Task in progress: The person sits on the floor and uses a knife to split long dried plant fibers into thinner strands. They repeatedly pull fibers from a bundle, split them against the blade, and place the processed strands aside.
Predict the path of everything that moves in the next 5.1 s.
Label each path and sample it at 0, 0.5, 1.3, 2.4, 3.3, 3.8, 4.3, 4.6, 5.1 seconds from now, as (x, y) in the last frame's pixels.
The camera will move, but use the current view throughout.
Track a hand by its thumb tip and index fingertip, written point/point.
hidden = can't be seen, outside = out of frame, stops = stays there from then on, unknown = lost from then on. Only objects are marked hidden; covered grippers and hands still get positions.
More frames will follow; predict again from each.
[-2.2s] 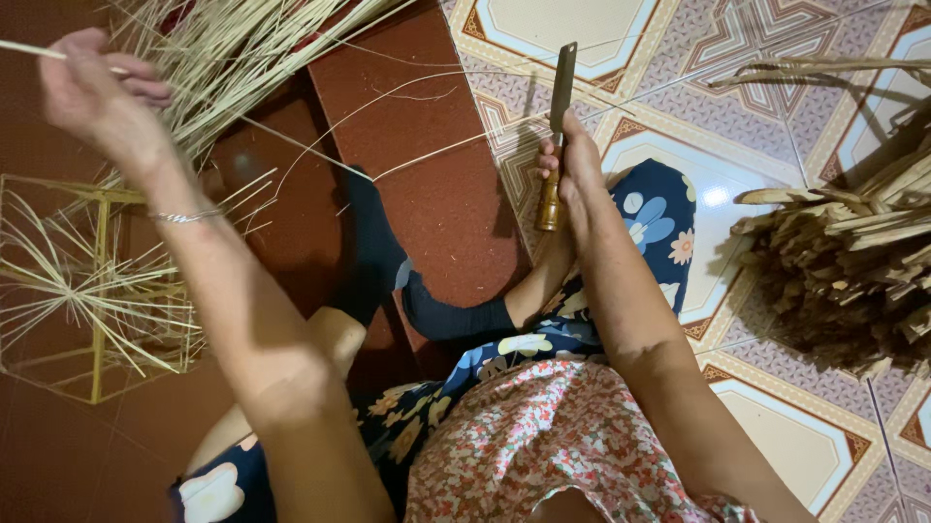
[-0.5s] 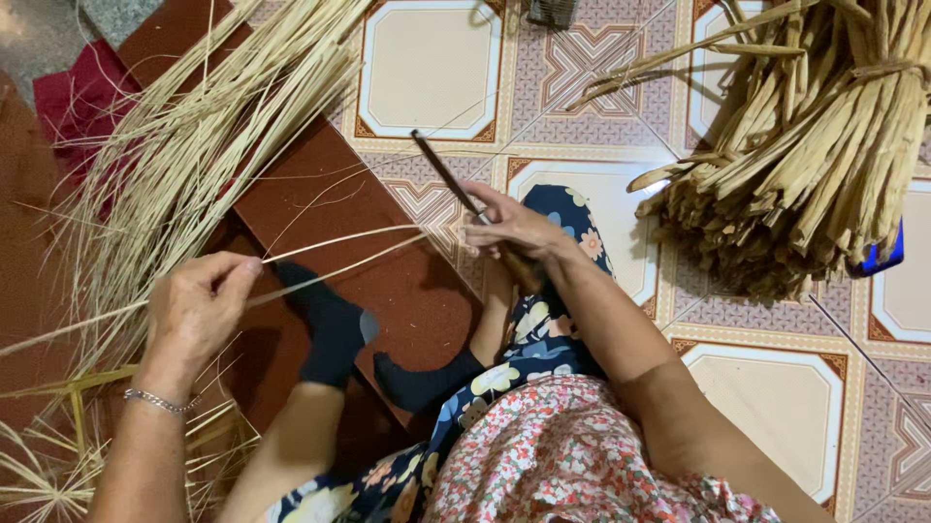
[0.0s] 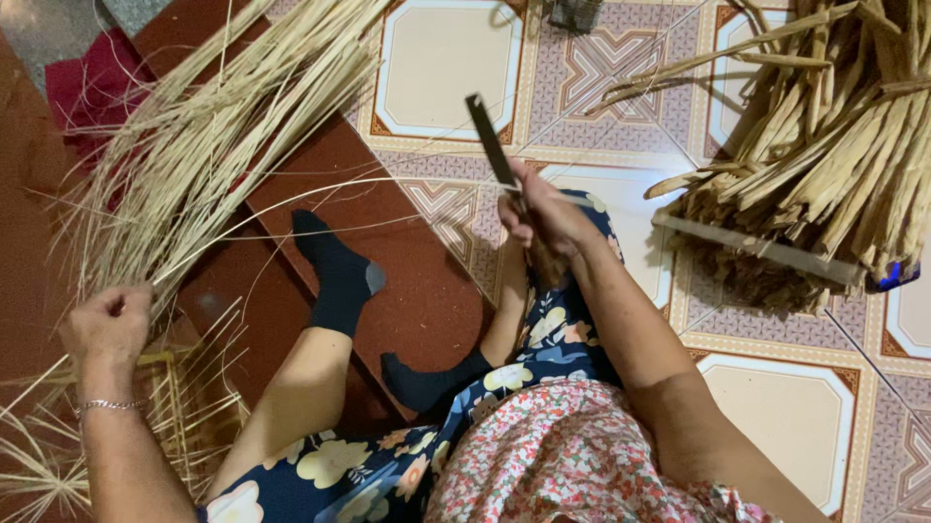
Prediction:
cleaver knife with wooden handle: (514, 189) (472, 166) (518, 212) (568, 237) (572, 235) (571, 233) (565, 233) (567, 235) (555, 232)
long thin pale fiber strip: (189, 263) (331, 189) (369, 229) (351, 224) (353, 220) (354, 223) (354, 238) stops
left hand: (148, 291)/(143, 296) (318, 225)/(306, 198) (522, 188)/(520, 180) (524, 213)/(520, 208) (530, 212)/(526, 211) (529, 209)/(526, 207) (530, 211)/(523, 212) (528, 216)/(526, 216) (525, 217)/(521, 219)
right hand: (524, 175)/(493, 155) (476, 149)/(449, 151) (521, 183)/(492, 191) (599, 221)/(534, 206) (604, 220)/(541, 208) (602, 217)/(538, 205) (597, 222)/(531, 207) (596, 221)/(534, 210) (582, 218)/(528, 214)

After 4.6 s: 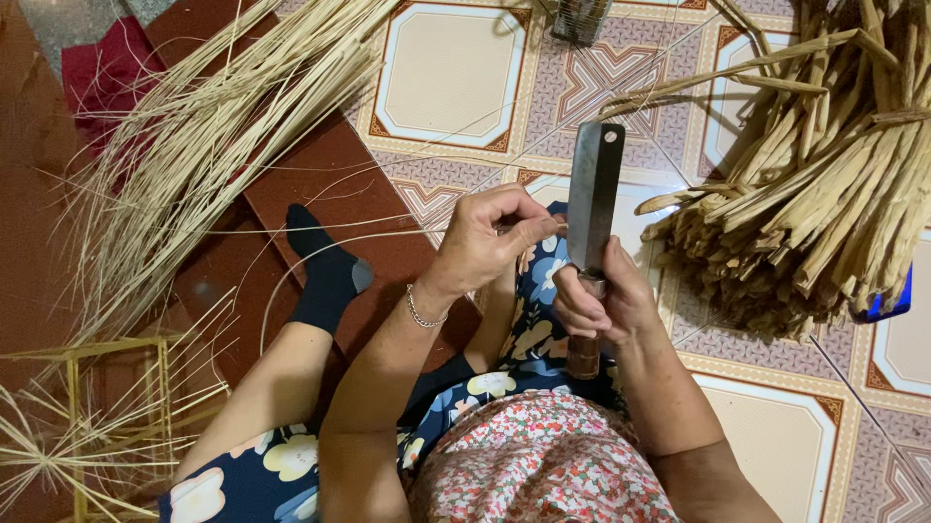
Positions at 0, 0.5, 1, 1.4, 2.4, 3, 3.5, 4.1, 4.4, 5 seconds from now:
cleaver knife with wooden handle: (589, 247) (577, 243) (570, 236) (573, 239) (568, 230) (568, 236) (563, 229) (566, 217) (554, 222) (551, 211)
left hand: (552, 225)/(550, 225) (548, 226)/(543, 228) (539, 220)/(537, 217) (533, 217)/(535, 218) (536, 217)/(534, 217) (530, 217)/(523, 221) (534, 211)/(527, 218) (539, 201)/(527, 193) (555, 197)/(515, 209) (534, 188)/(524, 200)
right hand: (620, 235)/(558, 220) (606, 231)/(551, 223) (601, 217)/(552, 218) (601, 215)/(545, 220) (594, 211)/(549, 215) (594, 216)/(536, 217) (590, 211)/(543, 213) (587, 198)/(550, 201) (571, 200)/(544, 208) (570, 188)/(543, 196)

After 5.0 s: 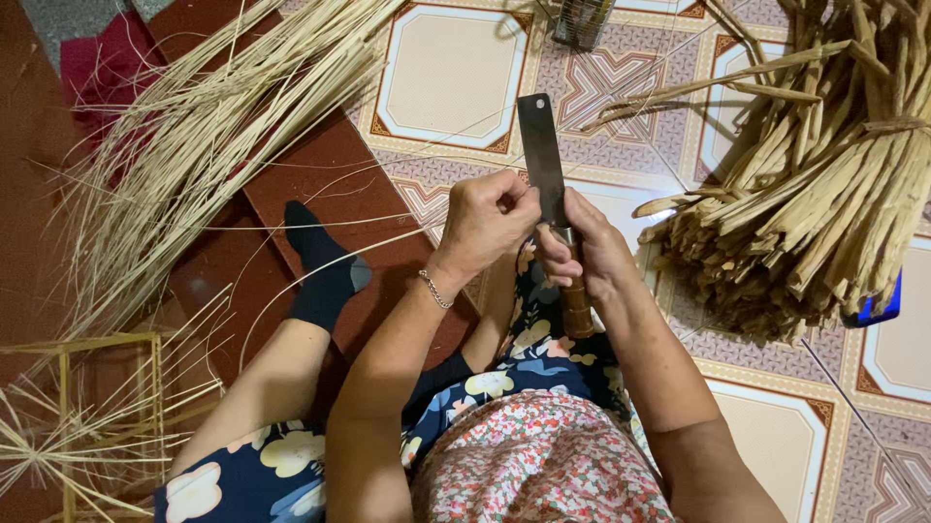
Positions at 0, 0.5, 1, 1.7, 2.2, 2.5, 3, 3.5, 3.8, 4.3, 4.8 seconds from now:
cleaver knife with wooden handle: (553, 215) (555, 216) (569, 216) (567, 248) (560, 238) (559, 234) (546, 232) (550, 207) (566, 200) (583, 188) (587, 156)
long thin pale fiber strip: (378, 243) (379, 245) (374, 245) (374, 252) (378, 246) (379, 250) (383, 255) (376, 245) (410, 207) (442, 207) (467, 160)
left hand: (536, 192)/(526, 204) (510, 199)/(508, 212) (507, 212)/(512, 208) (523, 253)/(515, 221) (521, 220)/(513, 219) (527, 219)/(518, 219) (550, 214)/(548, 189) (497, 185)/(504, 182) (409, 186)/(426, 181) (466, 200)/(471, 193) (526, 138)/(526, 139)
right hand: (572, 192)/(544, 201) (576, 186)/(539, 204) (592, 189)/(545, 208) (599, 235)/(541, 243) (596, 225)/(537, 222) (587, 218)/(536, 219) (563, 213)/(532, 211) (571, 183)/(536, 193) (584, 171)/(538, 183) (607, 168)/(554, 175) (607, 134)/(567, 133)

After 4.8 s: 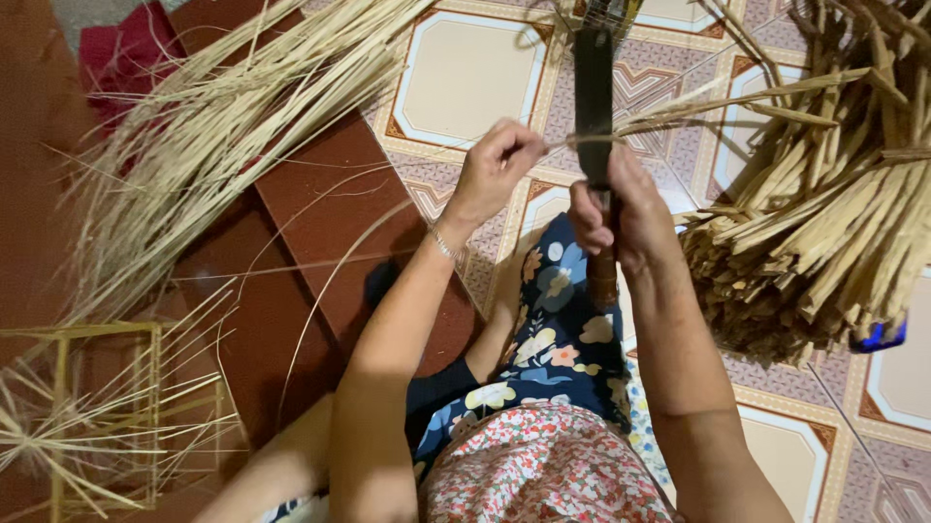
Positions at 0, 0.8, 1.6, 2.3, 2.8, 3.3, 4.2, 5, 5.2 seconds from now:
cleaver knife with wooden handle: (598, 167) (581, 168) (581, 157) (492, 182) (562, 158) (588, 168) (535, 161) (467, 190) (485, 187)
long thin pale fiber strip: (480, 167) (549, 157) (455, 146) (433, 145) (543, 141) (555, 142) (429, 144) (430, 129) (512, 143)
left hand: (538, 149)/(538, 149) (582, 124)/(575, 113) (285, 101)/(322, 113) (300, 106)/(339, 117) (495, 157)/(484, 128) (536, 158)/(535, 149) (345, 97)/(364, 112) (386, 102)/(401, 110) (428, 110)/(423, 90)
right hand: (618, 146)/(579, 144) (593, 145)/(574, 149) (602, 123)/(560, 133) (499, 164)/(479, 150) (571, 133)/(545, 152) (608, 129)/(559, 146) (554, 123)/(509, 135) (471, 160)/(458, 175) (486, 157)/(471, 173)

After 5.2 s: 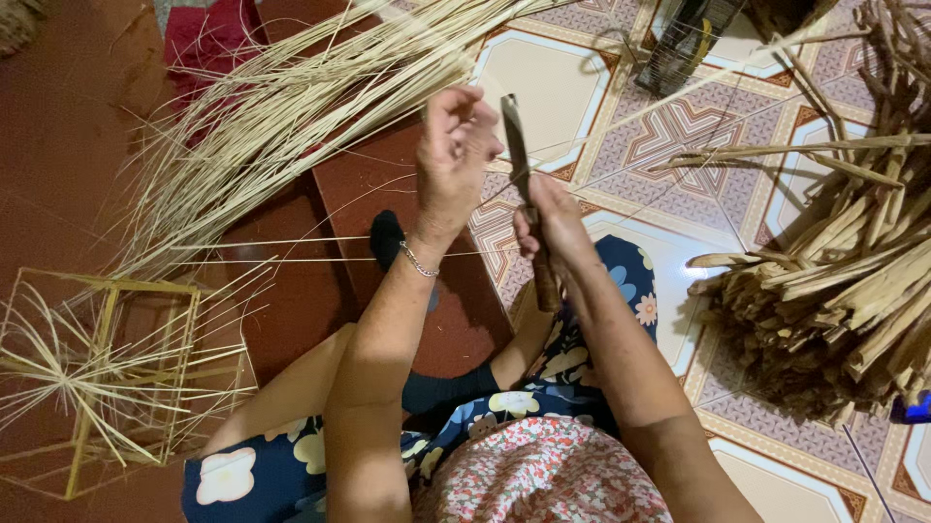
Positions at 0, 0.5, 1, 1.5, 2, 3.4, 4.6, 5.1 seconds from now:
cleaver knife with wooden handle: (528, 200) (568, 160) (581, 175) (582, 176) (516, 188) (619, 166) (599, 187) (616, 200)
long thin pale fiber strip: (560, 163) (576, 122) (469, 135) (444, 138) (453, 130) (483, 136) (496, 161) (472, 184)
left hand: (493, 119)/(490, 101) (563, 123)/(566, 121) (416, 97)/(424, 101) (355, 102)/(364, 107) (442, 117)/(438, 105) (367, 110)/(390, 106) (489, 157)/(502, 159) (390, 176)/(403, 177)
right hand: (533, 172)/(517, 186) (580, 133)/(558, 151) (604, 146)/(561, 152) (601, 157)/(553, 151) (517, 160)/(502, 177) (643, 142)/(600, 146) (613, 160)/(588, 168) (632, 177)/(610, 184)

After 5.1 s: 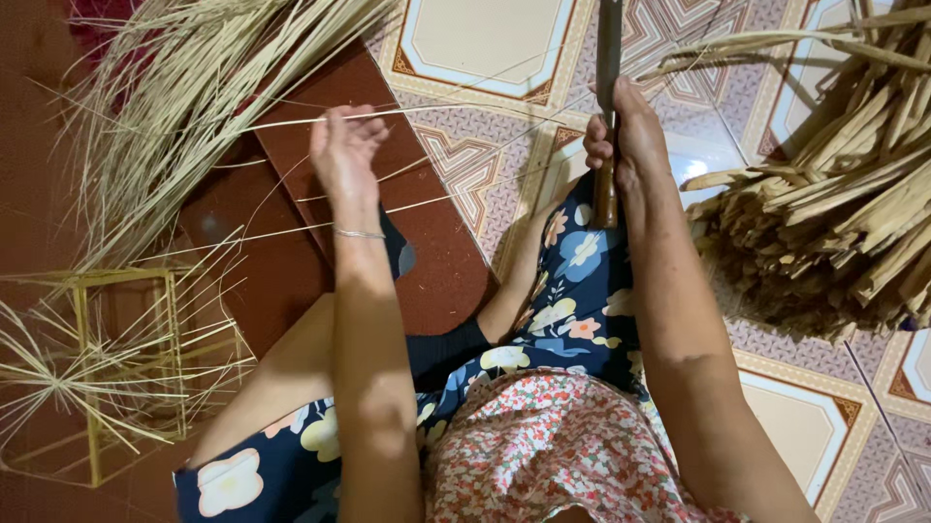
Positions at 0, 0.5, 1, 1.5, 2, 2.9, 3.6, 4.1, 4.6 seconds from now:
cleaver knife with wooden handle: (607, 109) (607, 107) (589, 113) (576, 132) (596, 138) (683, 213) (691, 182) (597, 193) (532, 176)
long thin pale fiber strip: (436, 106) (385, 112) (424, 106) (519, 104) (539, 137) (426, 167) (463, 180) (365, 141) (446, 144)
long thin pale fiber strip: (305, 228) (305, 228) (305, 228) (305, 228) hidden hidden (422, 193) (354, 147) (439, 147)
left hand: (335, 110)/(352, 109) (225, 103)/(241, 104) (147, 42)/(174, 48) (512, 113)/(513, 111) (533, 143)/(538, 140) (535, 140)/(512, 84) (515, 153)/(529, 150) (471, 128)/(458, 103) (434, 156)/(437, 141)
right hand: (625, 78)/(599, 90) (629, 67)/(602, 83) (609, 81)/(584, 95) (600, 99)/(557, 100) (618, 107)/(580, 115) (691, 206)/(684, 193) (703, 165)/(695, 150) (604, 174)/(570, 155) (539, 162)/(509, 129)

